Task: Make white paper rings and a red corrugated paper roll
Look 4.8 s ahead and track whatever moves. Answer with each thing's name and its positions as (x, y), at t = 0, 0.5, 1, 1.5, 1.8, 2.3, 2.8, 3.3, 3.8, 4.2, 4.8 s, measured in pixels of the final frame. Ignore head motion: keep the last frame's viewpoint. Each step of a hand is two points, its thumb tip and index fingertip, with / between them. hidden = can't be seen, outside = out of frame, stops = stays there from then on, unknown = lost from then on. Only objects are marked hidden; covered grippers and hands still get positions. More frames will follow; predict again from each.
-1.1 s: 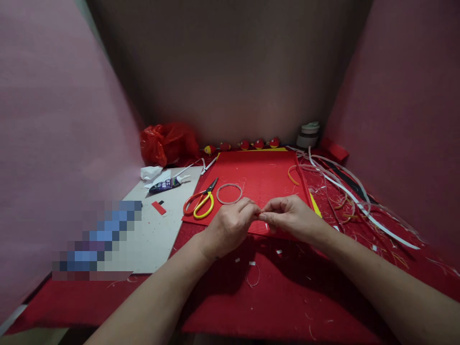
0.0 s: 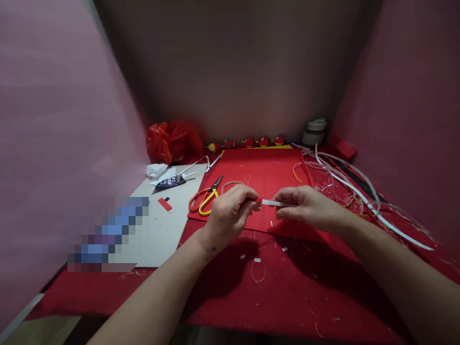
small red corrugated paper roll: (258, 201) (242, 187) (249, 194) (257, 199) (260, 202) (262, 204) (264, 208) stops
long white paper strip: (272, 203) (273, 184) (268, 195) (263, 202) (265, 204) (265, 207) (268, 210) (269, 211) (270, 211) (270, 211) hidden
left hand: (255, 201)/(259, 202) (239, 188)/(242, 189) (248, 194)/(249, 194) (258, 201)/(258, 201) (259, 203)/(259, 205) (263, 206)/(264, 207) (263, 208)/(265, 210) (261, 209)/(263, 212) (268, 209)/(267, 211) stops
right hand: (276, 215)/(275, 213) (305, 175)/(307, 177) (287, 185)/(280, 178) (264, 202)/(265, 208) (264, 203)/(269, 210) (263, 205)/(272, 213) (267, 209)/(275, 217) (264, 210)/(275, 217) (269, 209)/(276, 218) (270, 212)/(278, 224) (266, 212)/(278, 223)

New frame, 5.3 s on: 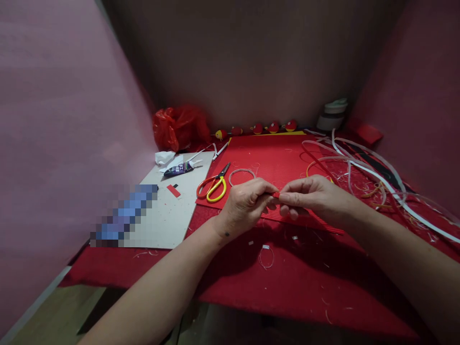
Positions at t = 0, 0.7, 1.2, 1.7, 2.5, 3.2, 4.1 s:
right hand: (279, 198)/(284, 211) (276, 202)/(288, 213) (280, 198)/(287, 210) (280, 199)/(290, 210) (280, 198)/(288, 209) (282, 199)/(293, 211) (277, 198)/(289, 209)

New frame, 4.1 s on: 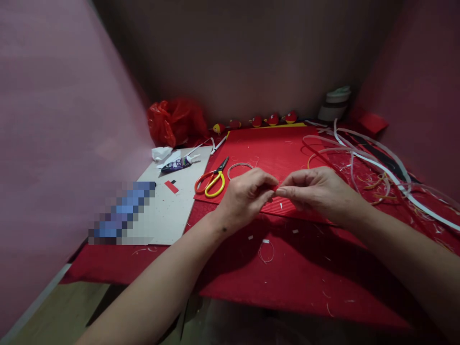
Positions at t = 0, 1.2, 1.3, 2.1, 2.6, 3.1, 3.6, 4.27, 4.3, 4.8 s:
left hand: (274, 190)/(276, 190) (269, 192)/(271, 194) (270, 194)/(270, 198) (275, 190)/(277, 193) (274, 192)/(274, 195) (281, 190)/(283, 186) (280, 191)/(281, 190) (274, 191)/(274, 193) stops

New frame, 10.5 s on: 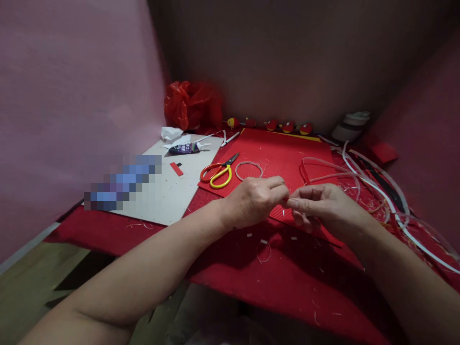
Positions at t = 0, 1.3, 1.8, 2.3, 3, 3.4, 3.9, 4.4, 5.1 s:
left hand: (286, 197)/(281, 202) (282, 197)/(277, 202) (296, 198)/(295, 197) (285, 197)/(283, 198) (289, 196)/(291, 199) (282, 195)/(282, 198) (294, 196)/(293, 196) (282, 195)/(281, 197) (294, 195)/(298, 194)
right hand: (284, 203)/(297, 216) (282, 203)/(299, 215) (296, 200)/(293, 203) (287, 203)/(302, 213) (291, 198)/(301, 210) (286, 199)/(302, 213) (295, 196)/(296, 204) (287, 201)/(299, 214) (297, 201)/(297, 203)

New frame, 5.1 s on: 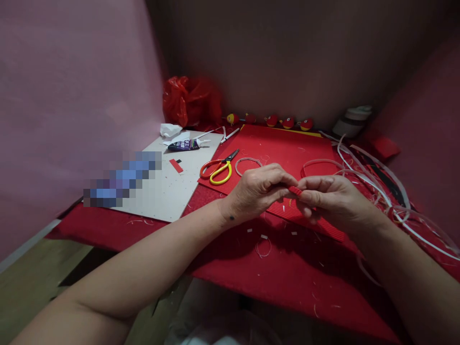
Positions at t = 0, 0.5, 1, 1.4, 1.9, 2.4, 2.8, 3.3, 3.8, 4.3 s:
left hand: (294, 190)/(297, 189) (287, 189)/(286, 192) (288, 190)/(289, 192) (290, 190)/(291, 193) (283, 191)/(282, 194) (290, 189)/(292, 192) (281, 188)/(280, 190) (290, 190)/(293, 191) (284, 189)/(284, 192) (286, 189)/(287, 191)
right hand: (297, 197)/(297, 199) (292, 195)/(299, 207) (292, 195)/(302, 208) (294, 194)/(297, 206) (286, 195)/(302, 210) (295, 193)/(299, 206) (289, 192)/(301, 208) (294, 189)/(301, 207) (291, 189)/(310, 210) (289, 190)/(304, 206)

